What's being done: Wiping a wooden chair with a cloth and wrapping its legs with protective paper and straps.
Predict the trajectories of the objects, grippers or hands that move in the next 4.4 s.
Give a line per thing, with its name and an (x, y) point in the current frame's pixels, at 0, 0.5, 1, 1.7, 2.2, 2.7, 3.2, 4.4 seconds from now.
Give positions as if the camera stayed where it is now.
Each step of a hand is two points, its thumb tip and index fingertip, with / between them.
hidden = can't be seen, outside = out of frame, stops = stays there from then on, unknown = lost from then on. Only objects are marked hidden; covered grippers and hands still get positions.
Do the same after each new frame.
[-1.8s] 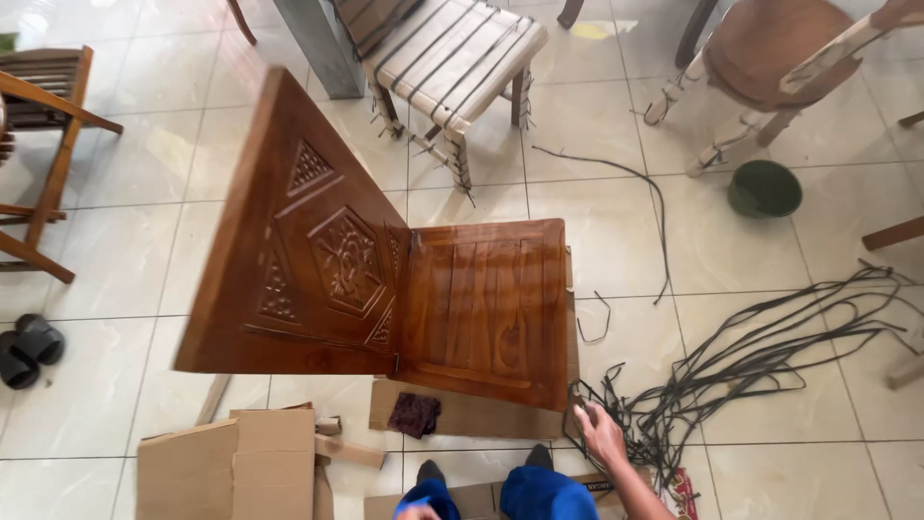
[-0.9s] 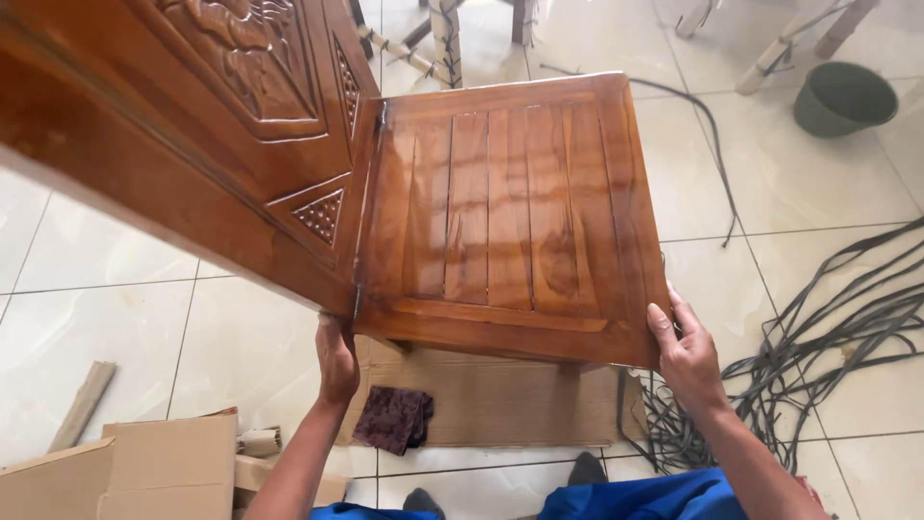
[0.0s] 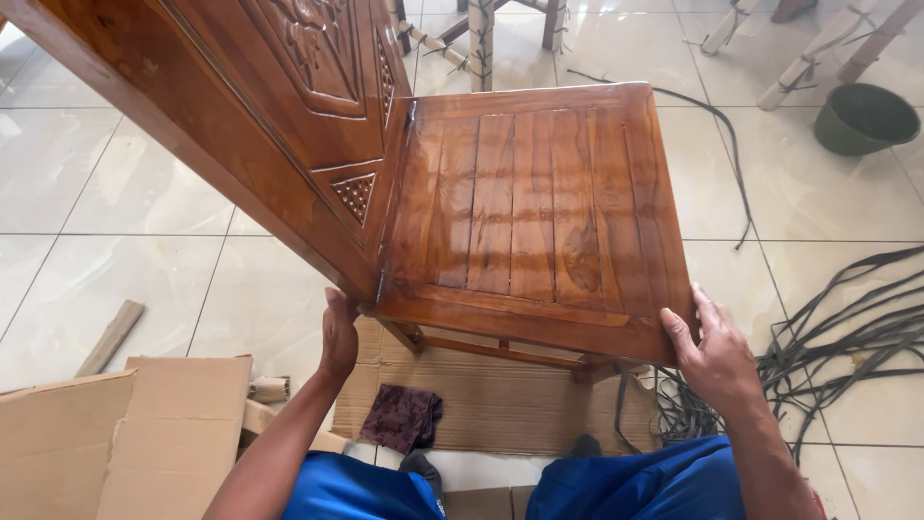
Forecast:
dark purple cloth: (401, 417) (413, 422) (420, 406) (585, 417) (653, 280) (630, 270) (622, 286) (557, 259)
left hand: (328, 292)/(369, 285) (421, 411)/(387, 381) (418, 416)/(405, 405) (544, 415)/(573, 391) (502, 329)/(485, 270) (497, 324)/(489, 274) stops
right hand: (670, 316)/(698, 290) (625, 333)/(636, 296) (626, 335)/(622, 309) (592, 461)/(569, 360) (666, 331)/(678, 295) (594, 300)/(606, 252) (581, 321)/(594, 268) (517, 301)/(535, 241)

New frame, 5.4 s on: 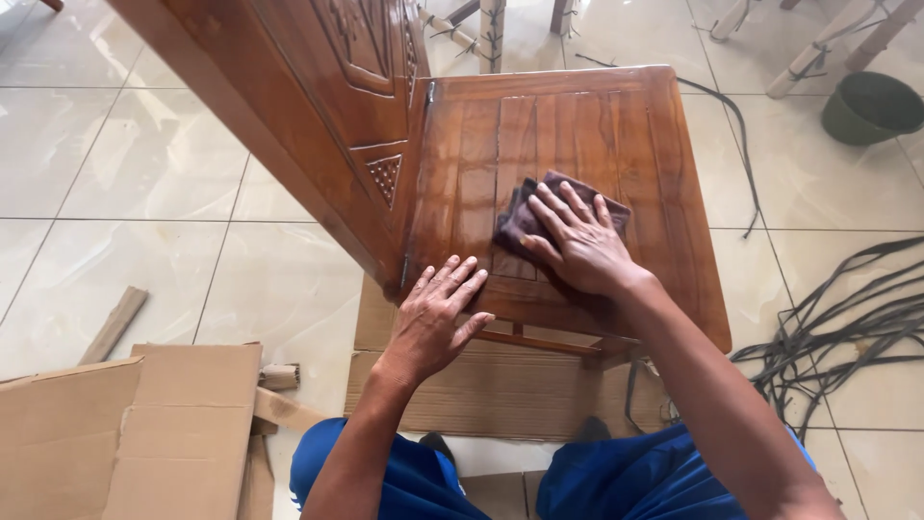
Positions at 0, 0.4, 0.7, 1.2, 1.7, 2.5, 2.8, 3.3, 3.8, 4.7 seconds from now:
dark purple cloth: (559, 218) (455, 225) (464, 255) (597, 254) (657, 243) (652, 271) (660, 249) (652, 171) (639, 97) (645, 190)
left hand: (493, 317)/(487, 271) (438, 288)/(433, 267) (461, 286)/(453, 258) (507, 303)/(501, 270) (514, 303)/(514, 267) (516, 289)/(513, 260) (519, 256)/(507, 255) (561, 195)/(563, 159) (560, 200)/(563, 159) (544, 182)/(528, 152)
right hand: (528, 244)/(532, 201) (418, 259)/(417, 212) (438, 317)/(428, 261) (556, 285)/(574, 236) (610, 264)/(636, 222) (613, 301)/(624, 251) (627, 272)/(636, 228) (620, 190)/(633, 158) (608, 105)/(628, 87) (618, 218)/(624, 174)

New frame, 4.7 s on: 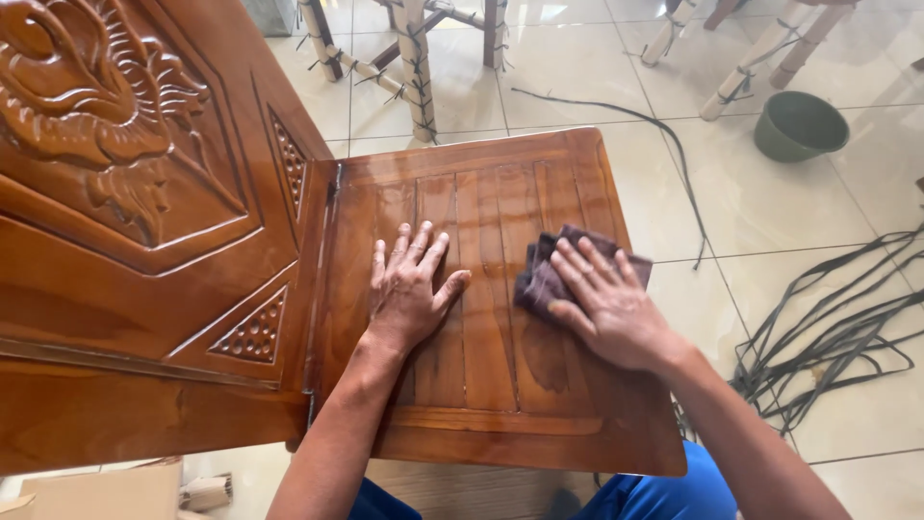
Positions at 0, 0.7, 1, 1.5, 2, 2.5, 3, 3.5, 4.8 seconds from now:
dark purple cloth: (580, 273) (494, 241) (547, 163) (409, 176) (397, 245) (535, 226) (559, 300) (417, 394) (195, 430)
left hand: (467, 275)/(447, 238) (443, 253)/(415, 223) (447, 253)/(414, 222) (395, 248)/(375, 226) (371, 234)/(362, 219) (444, 269)/(423, 234) (459, 308)/(439, 268) (361, 478)/(357, 460) (205, 496)/(197, 438)
right hand: (555, 308)/(556, 255) (472, 281)/(467, 230) (514, 184)/(530, 150) (375, 203)/(389, 166) (362, 315)/(345, 267) (501, 258)/(511, 214) (526, 349)/(531, 284) (390, 436)/(378, 384) (205, 458)/(196, 380)

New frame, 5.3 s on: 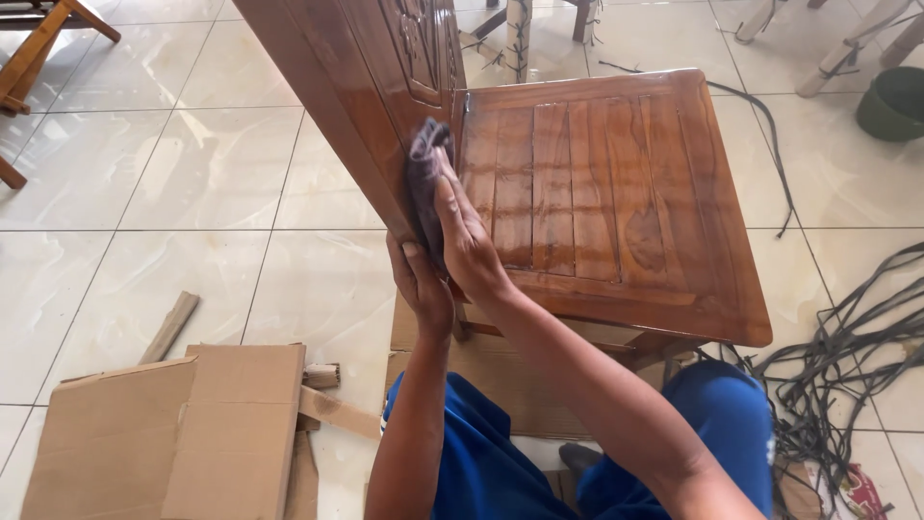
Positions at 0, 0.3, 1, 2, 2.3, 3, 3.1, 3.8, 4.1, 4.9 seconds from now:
dark purple cloth: (427, 181) (437, 187) (440, 41) (446, 10) (457, 97) (451, 20) outside outside outside (393, 57)
left hand: (404, 247)/(408, 214) (408, 235)/(411, 204) (421, 253)/(401, 246) (420, 254)/(397, 243) (429, 237)/(415, 238) (431, 257)/(422, 260) (431, 264)/(421, 264) (419, 194)/(408, 228) (415, 191)/(394, 224) (407, 206)/(382, 237)
right hand: (442, 185)/(430, 147) (440, 193)/(437, 158) (442, 66)/(442, 23) (446, 41)/outside (456, 121)/(459, 92) (453, 15)/outside outside outside outside unknown

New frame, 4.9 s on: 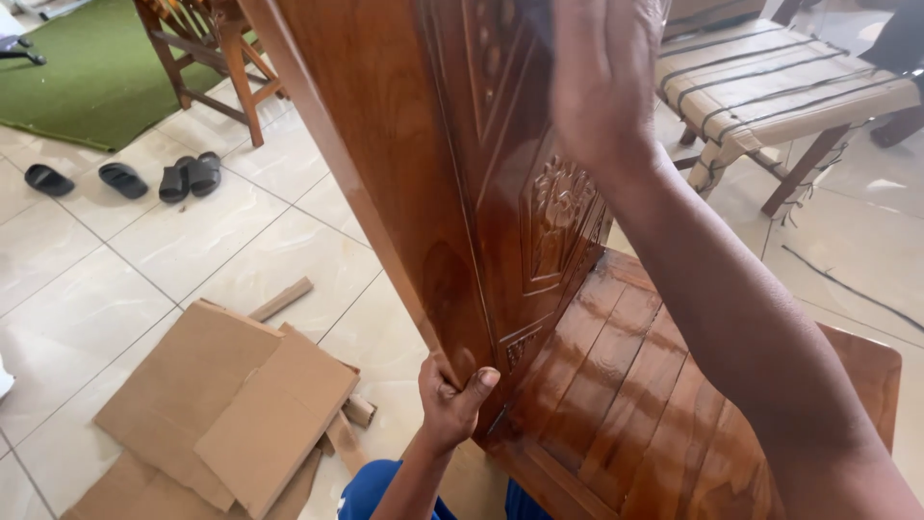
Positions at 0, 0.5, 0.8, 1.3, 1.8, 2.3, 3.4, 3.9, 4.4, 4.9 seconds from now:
dark purple cloth: (552, 233) (486, 340) (526, 208) (548, 265) (554, 241) (577, 169) (601, 267) (632, 264) (585, 321) (530, 418)
left hand: (492, 372)/(451, 390) (405, 388)/(460, 357) (423, 380)/(465, 370) (420, 372)/(459, 368) (441, 402)/(481, 356) (446, 389)/(478, 342) (461, 388)/(464, 369) (466, 395)/(464, 380) (442, 391)/(445, 343) (487, 394)/(489, 374)

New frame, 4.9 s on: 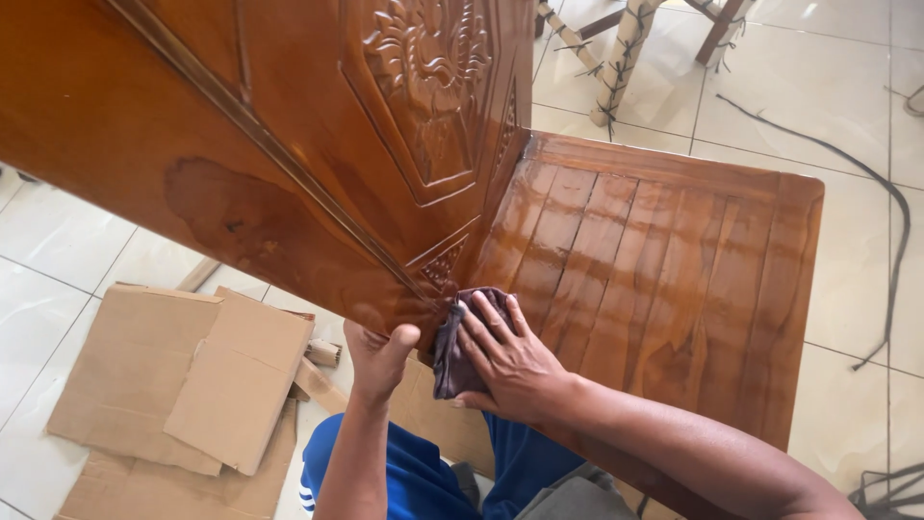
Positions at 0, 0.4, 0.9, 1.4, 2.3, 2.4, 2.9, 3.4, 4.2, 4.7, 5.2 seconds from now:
dark purple cloth: (468, 341) (535, 288) (544, 344) (599, 279) (691, 415) (680, 445) outside outside (547, 484) (502, 451) (472, 476)
left hand: (413, 331)/(413, 310) (423, 306)/(405, 335) (427, 303)/(412, 317) (426, 291)/(404, 320) (429, 300)/(404, 275) (428, 295)/(403, 271) (472, 388)/(425, 359) (594, 459)/(616, 454) (569, 473)/(586, 464) (503, 506)/(508, 501) (407, 481)/(414, 455)
right hand: (454, 405)/(456, 325) (527, 331)/(526, 267) (546, 412)/(538, 341) (581, 316)/(607, 260) (644, 347)/(701, 318) (634, 368)/(691, 333) (625, 512)/(672, 460) outside (544, 447)/(549, 443) (515, 409)/(513, 419) (428, 460)/(431, 450)

